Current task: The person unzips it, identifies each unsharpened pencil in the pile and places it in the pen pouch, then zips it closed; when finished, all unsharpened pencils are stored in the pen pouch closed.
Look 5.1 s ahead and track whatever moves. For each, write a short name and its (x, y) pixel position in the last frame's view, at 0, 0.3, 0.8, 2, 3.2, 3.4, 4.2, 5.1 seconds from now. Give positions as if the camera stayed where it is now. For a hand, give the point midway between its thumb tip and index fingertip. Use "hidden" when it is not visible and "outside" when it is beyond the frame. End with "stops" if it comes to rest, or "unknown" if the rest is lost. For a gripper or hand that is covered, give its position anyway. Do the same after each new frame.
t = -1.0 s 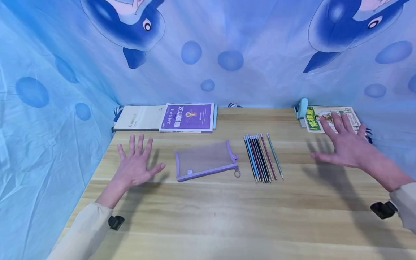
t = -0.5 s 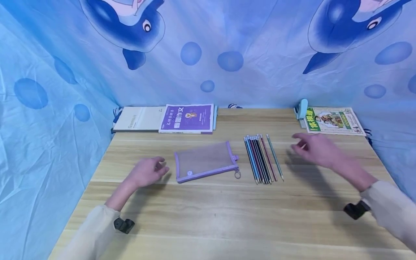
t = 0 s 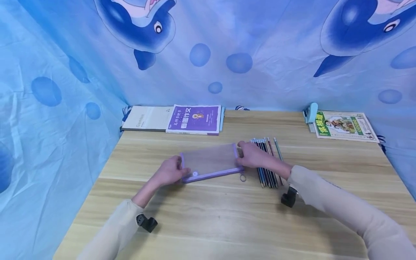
left hand: (182, 168) (183, 167) (191, 160) (229, 172) (228, 175) (220, 174) (175, 178) (211, 177)

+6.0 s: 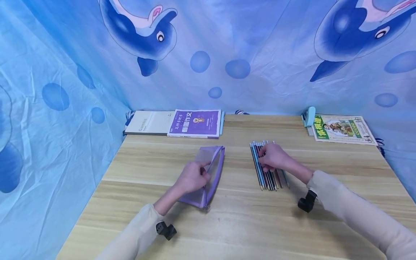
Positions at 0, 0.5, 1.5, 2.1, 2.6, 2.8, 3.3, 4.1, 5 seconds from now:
purple mesh pen pouch: (205, 177) (205, 178) (205, 177) (207, 176) (208, 174) (208, 174) (209, 174) (211, 172) (213, 171)
dark striped unsharpened pencil: hidden hidden (258, 165) (244, 161) (226, 165) (223, 166) (217, 169) (216, 171) hidden
left hand: (206, 170) (207, 170) (207, 167) (207, 164) (207, 163) (208, 163) (209, 162) (208, 160) (208, 158)
right hand: (256, 160) (257, 163) (254, 164) (242, 156) (225, 158) (222, 161) (216, 167) (217, 164) (263, 159)

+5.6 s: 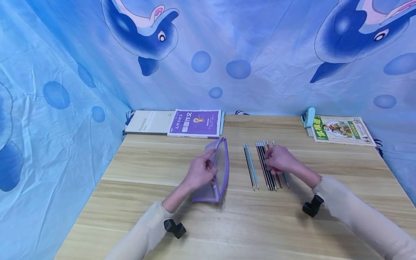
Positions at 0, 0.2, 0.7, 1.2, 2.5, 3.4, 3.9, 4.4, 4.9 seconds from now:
black unsharpened pencil: (265, 166) (265, 166) (264, 167) (262, 168) (225, 166) hidden hidden hidden hidden
right hand: (263, 162) (262, 161) (261, 165) (259, 166) (224, 160) (232, 156) (261, 156) (264, 158) (262, 161)

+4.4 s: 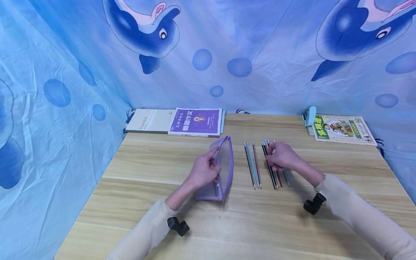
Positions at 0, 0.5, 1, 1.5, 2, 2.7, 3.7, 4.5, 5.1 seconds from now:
dark navy unsharpened pencil: (268, 165) (267, 166) (266, 166) (255, 159) (238, 156) (227, 163) hidden hidden hidden
right hand: (265, 156) (262, 160) (260, 159) (251, 149) (236, 147) (226, 154) (227, 157) (266, 154) (269, 156)

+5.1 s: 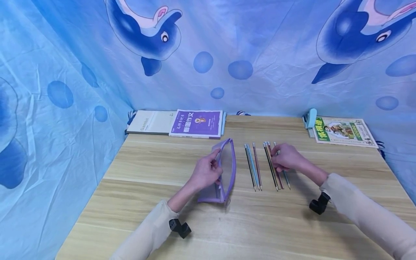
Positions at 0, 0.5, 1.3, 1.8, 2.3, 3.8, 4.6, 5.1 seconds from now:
cream unsharpened pencil: (274, 166) (274, 166) (270, 166) (264, 161) (248, 158) (227, 166) hidden hidden
right hand: (270, 158) (268, 159) (265, 162) (261, 153) (247, 150) (226, 163) (238, 154) (269, 154)

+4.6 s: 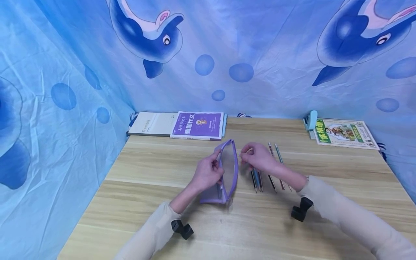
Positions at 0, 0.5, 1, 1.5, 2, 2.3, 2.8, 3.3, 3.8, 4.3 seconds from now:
red unsharpened pencil: (276, 166) (276, 166) (276, 166) (274, 166) (274, 163) (264, 161) (246, 159) (234, 164) (229, 167) hidden
right hand: (239, 156) (270, 156) (271, 158) (271, 162) (268, 159) (260, 157) (243, 155) (232, 160) (227, 166) (229, 164)

